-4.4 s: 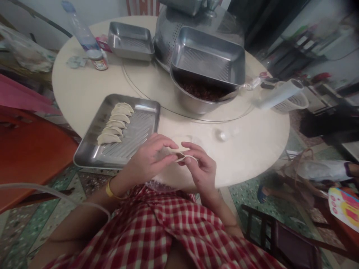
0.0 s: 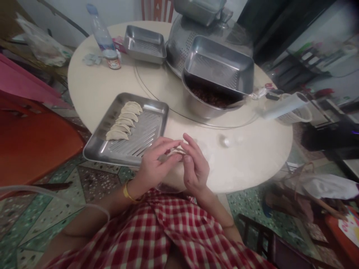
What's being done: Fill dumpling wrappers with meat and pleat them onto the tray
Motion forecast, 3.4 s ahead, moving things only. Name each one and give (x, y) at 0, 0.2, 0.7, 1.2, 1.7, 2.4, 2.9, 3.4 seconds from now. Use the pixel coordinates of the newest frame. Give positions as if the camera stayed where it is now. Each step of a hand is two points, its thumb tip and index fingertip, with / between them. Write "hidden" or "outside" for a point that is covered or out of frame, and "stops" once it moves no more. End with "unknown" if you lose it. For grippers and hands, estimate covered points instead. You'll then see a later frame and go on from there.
dumpling wrapper with meat filling: (176, 152) (178, 153) (177, 153) (182, 154) (183, 154) (184, 155) (183, 154) (181, 154)
left hand: (178, 154)/(182, 143) (179, 153)/(183, 150) (173, 149)/(176, 147) (180, 154)/(184, 153) (182, 155)/(184, 155) (178, 150)/(182, 151) (183, 155)/(183, 150) (186, 156)/(186, 151)
right hand: (185, 158)/(180, 144) (188, 160)/(185, 140) (191, 157)/(190, 151) (194, 152)/(193, 153) (192, 155)/(189, 154) (198, 160)/(196, 154) (200, 161)/(196, 158) (194, 163)/(188, 155)

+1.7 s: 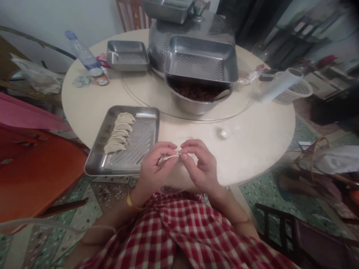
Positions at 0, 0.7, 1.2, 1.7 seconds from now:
right hand: (182, 155)/(179, 155) (190, 159)/(186, 153) (192, 159)/(186, 157) (187, 162)/(178, 155)

